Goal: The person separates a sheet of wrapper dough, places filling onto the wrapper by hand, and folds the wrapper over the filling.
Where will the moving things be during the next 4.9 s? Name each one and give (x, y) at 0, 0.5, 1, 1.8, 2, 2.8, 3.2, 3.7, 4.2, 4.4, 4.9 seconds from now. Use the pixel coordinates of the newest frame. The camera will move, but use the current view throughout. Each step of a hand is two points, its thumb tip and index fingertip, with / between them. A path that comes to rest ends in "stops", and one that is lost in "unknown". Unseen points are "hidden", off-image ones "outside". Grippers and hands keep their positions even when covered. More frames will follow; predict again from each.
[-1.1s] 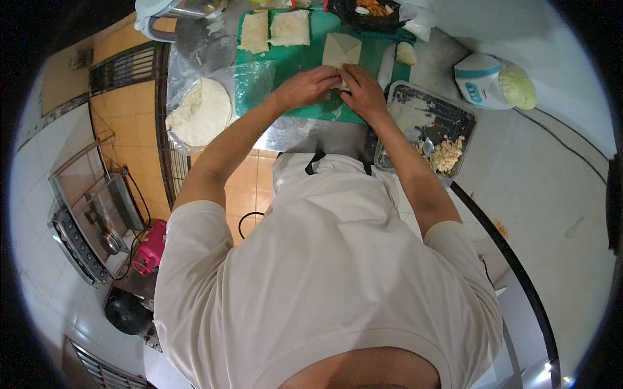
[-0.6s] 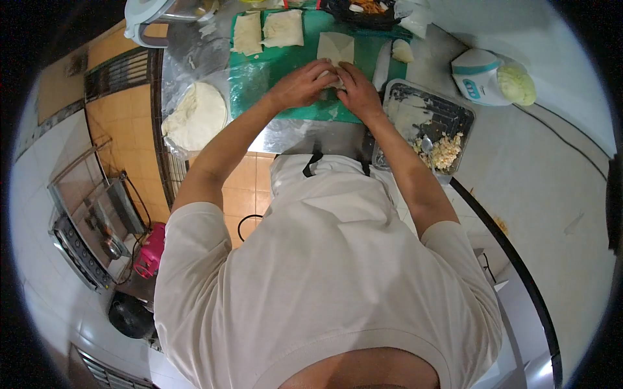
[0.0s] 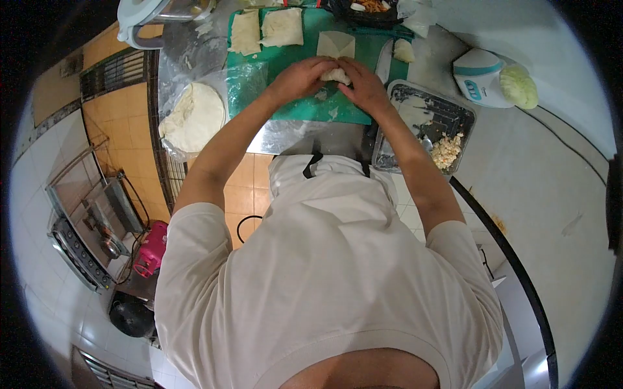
left hand: (323, 82)/(336, 63) (335, 51)/(328, 44) (338, 45)/(320, 38) (324, 40)/(320, 33) (325, 40)/(322, 36) (324, 39)/(317, 36) (322, 41)/(317, 37) (317, 38)/(317, 35) (329, 50)/(329, 41) (318, 51)/(310, 40) (296, 78)/(293, 69)
right hand: (337, 84)/(338, 61) (338, 55)/(344, 45) (341, 45)/(357, 44) (351, 40)/(353, 35) (349, 40)/(349, 37) (335, 38)/(331, 31) (333, 37)/(330, 33) (331, 36)/(330, 32) (349, 51)/(359, 38) (340, 51)/(359, 41) (329, 50)/(352, 38)

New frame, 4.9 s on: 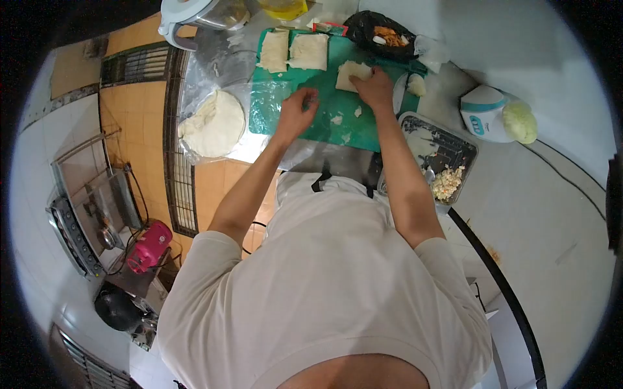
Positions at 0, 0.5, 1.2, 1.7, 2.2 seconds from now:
filled dough wrapper: (352, 77) (351, 76) (344, 91) (339, 110) (332, 104)
left hand: (317, 101)/(314, 92) (329, 99)/(324, 84) (339, 105)/(337, 78) (330, 119)/(323, 100) (323, 122)/(318, 83)
right hand: (349, 78)/(371, 69) (348, 83)/(367, 67) (345, 104)/(347, 85) (335, 116)/(343, 91) (336, 119)/(338, 91)

